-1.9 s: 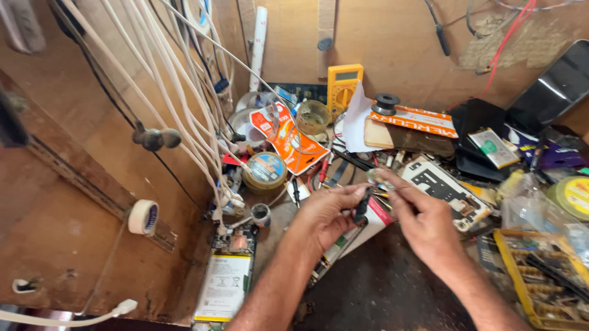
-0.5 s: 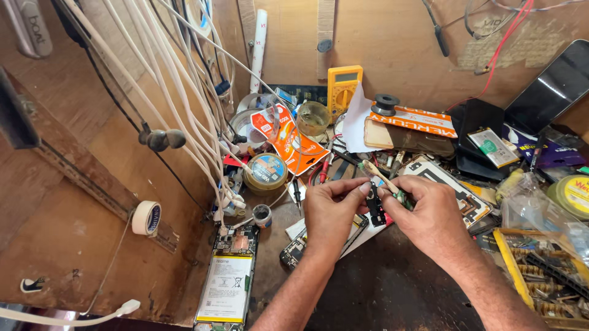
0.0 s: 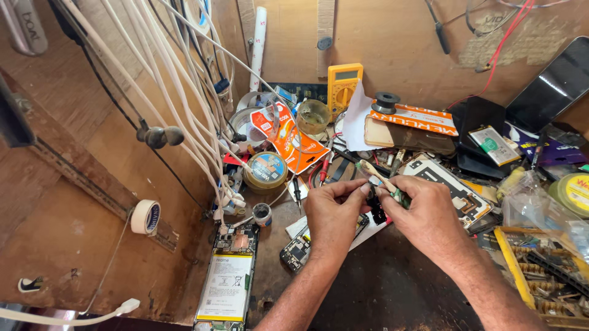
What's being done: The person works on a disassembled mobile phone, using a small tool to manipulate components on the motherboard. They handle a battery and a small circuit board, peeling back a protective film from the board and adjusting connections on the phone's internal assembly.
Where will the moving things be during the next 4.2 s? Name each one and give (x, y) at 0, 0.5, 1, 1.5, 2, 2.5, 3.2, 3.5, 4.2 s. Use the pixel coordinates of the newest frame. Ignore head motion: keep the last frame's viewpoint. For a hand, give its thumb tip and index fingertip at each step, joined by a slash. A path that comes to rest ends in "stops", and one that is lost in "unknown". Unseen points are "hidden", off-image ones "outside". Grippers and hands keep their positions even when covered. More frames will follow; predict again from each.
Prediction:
toothbrush with cream handle: (382, 181) (375, 184) (373, 179) (403, 146) (420, 150) (387, 179) (391, 178) (381, 192) (382, 193)
small black circuit board: (375, 205) (372, 205) (370, 209) (364, 203) (357, 195) (357, 194) (364, 198) stops
left hand: (366, 186)/(366, 180) (365, 188)/(366, 183) (361, 189)/(362, 185) (355, 186)/(359, 182) (345, 181)/(349, 175) (355, 180)/(363, 175) (362, 185)/(371, 183) stops
right hand: (383, 195)/(385, 187) (375, 198)/(388, 190) (374, 196)/(386, 191) (399, 160)/(406, 163) (413, 156)/(406, 149) (396, 197)/(387, 163) (394, 196)/(390, 167) (391, 202)/(384, 174) (386, 208)/(383, 178)

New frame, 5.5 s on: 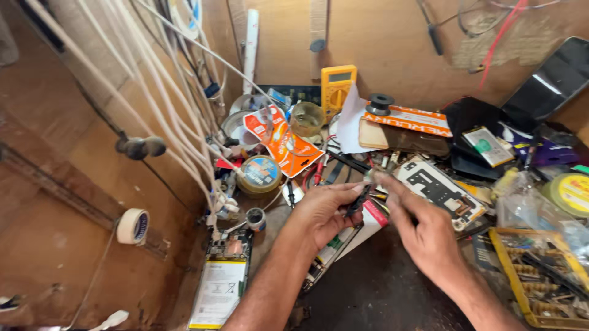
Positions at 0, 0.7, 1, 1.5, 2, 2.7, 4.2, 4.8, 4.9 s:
toothbrush with cream handle: (379, 187) (397, 184) (400, 184) (374, 193) (392, 205) (434, 192) (394, 209) (398, 220) (393, 204)
small black circuit board: (359, 200) (355, 202) (355, 195) (356, 198) (326, 193) (385, 188) (405, 176) stops
opened phone with green-stickered battery: (331, 248) (331, 248) (331, 248) (331, 248) (331, 248) (331, 248) (363, 195) (365, 192) (369, 193)
left hand: (358, 188)/(366, 185) (355, 187)/(362, 183) (355, 188)/(358, 176) (356, 204)/(361, 181) (333, 191)/(333, 178) (380, 186)/(377, 180) (365, 222)/(332, 155) (366, 220)/(331, 160) (367, 222)/(333, 161)
right hand: (393, 207)/(386, 179) (395, 195)/(390, 167) (401, 200)/(397, 172) (381, 204)/(372, 175) (400, 216)/(395, 198) (438, 206)/(436, 191) (397, 226)/(393, 204) (398, 230)/(395, 203) (399, 221)/(396, 197)

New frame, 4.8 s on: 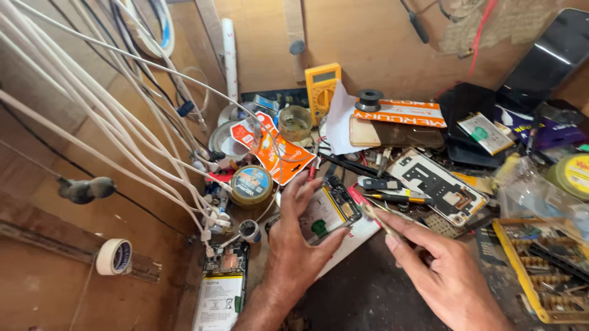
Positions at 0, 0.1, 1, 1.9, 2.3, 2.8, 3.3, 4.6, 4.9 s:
toothbrush with cream handle: (382, 223) (373, 209) (370, 230) (381, 199) (376, 202) (374, 202) (373, 204) hidden hidden
opened phone with green-stickered battery: (318, 216) (322, 216) (322, 203) (317, 201) (324, 206) (325, 209) (328, 210) (279, 257) (277, 257)
left hand: (347, 229)/(302, 172) (348, 231)/(305, 172) (343, 220)/(304, 171) (340, 227)/(300, 166) (345, 233)/(308, 168) (345, 237)/(311, 170) (350, 233)/(312, 166) (338, 241)/(308, 190) (336, 236)/(310, 196)
right hand: (382, 235)/(377, 207) (382, 226)/(376, 201) (370, 235)/(365, 211) (389, 228)/(385, 193) (381, 225)/(376, 188) (378, 227)/(374, 191) (377, 224)/(371, 187) (371, 247)/(351, 212) (370, 246)/(349, 216)

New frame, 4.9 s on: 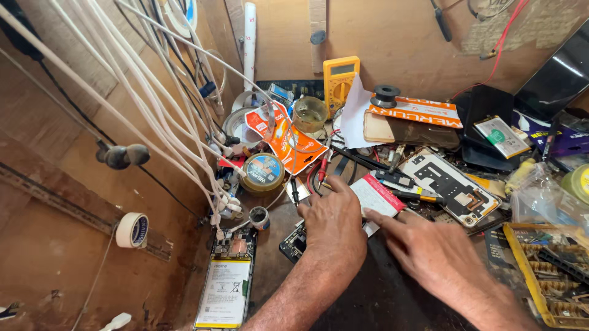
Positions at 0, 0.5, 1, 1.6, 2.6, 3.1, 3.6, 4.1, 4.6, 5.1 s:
toothbrush with cream handle: hidden hidden hidden (371, 209) hidden hidden (386, 216) (414, 187) (408, 194) (395, 183)
opened phone with green-stickered battery: (302, 239) (301, 242) (303, 238) (302, 236) (303, 236) (304, 236) (302, 242) (351, 190) (353, 187) (364, 189)
left hand: (352, 227)/(329, 186) (350, 229)/(329, 189) (351, 227)/(328, 182) (352, 224)/(327, 179) (352, 224)/(330, 185) (353, 226)/(330, 187) (353, 227)/(334, 190) (372, 210)/(335, 139) (371, 207)/(347, 140) (376, 209)/(360, 146)
right hand: (388, 239)/(368, 208) (384, 241)/(365, 211) (385, 236)/(370, 204) (390, 234)/(373, 203) (388, 240)/(371, 211) (385, 240)/(371, 213) (397, 240)/(384, 218) (427, 215)/(417, 189) (415, 217)/(413, 182) (403, 204)/(394, 171)

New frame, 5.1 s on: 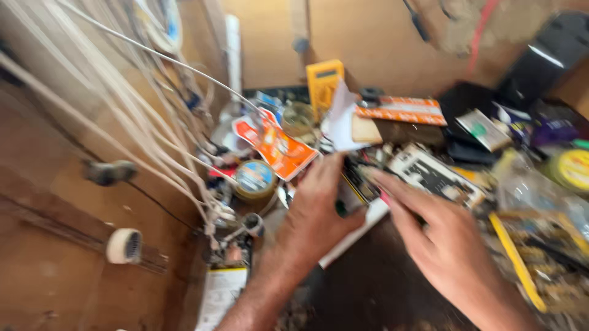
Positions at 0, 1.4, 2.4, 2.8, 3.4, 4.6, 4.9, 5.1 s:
toothbrush with cream handle: (377, 184) (415, 194) (386, 199) (377, 196) (387, 203) (380, 185) (354, 187) (354, 186)
opened phone with green-stickered battery: (350, 191) (354, 191) (350, 197) (342, 199) (343, 198) (327, 188) (322, 189) (321, 189)
left hand: (363, 210)/(343, 150) (368, 205)/(350, 146) (362, 214)/(349, 166) (356, 216)/(339, 161) (357, 215)/(337, 156) (338, 210)/(322, 151) (330, 210)/(320, 151) (329, 209)/(318, 149)
right hand: (386, 203)/(375, 172) (429, 217)/(422, 186) (395, 207)/(387, 187) (382, 206)/(369, 189) (394, 217)/(385, 194) (386, 206)/(377, 174) (360, 209)/(353, 175) (358, 206)/(351, 172)

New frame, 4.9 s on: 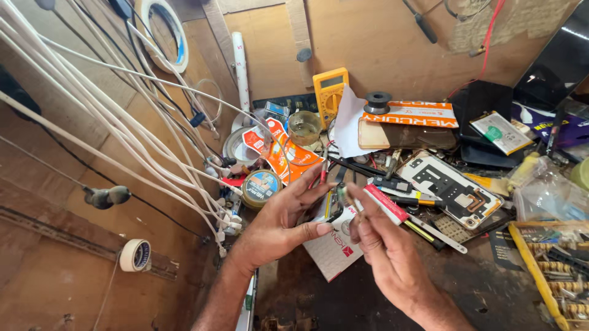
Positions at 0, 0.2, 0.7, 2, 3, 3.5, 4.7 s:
right hand: (361, 228)/(354, 192) (359, 225)/(352, 189) (356, 220)/(349, 186) (355, 220)/(346, 188) (361, 220)/(356, 186) (360, 221)/(356, 186) (347, 222)/(340, 189)

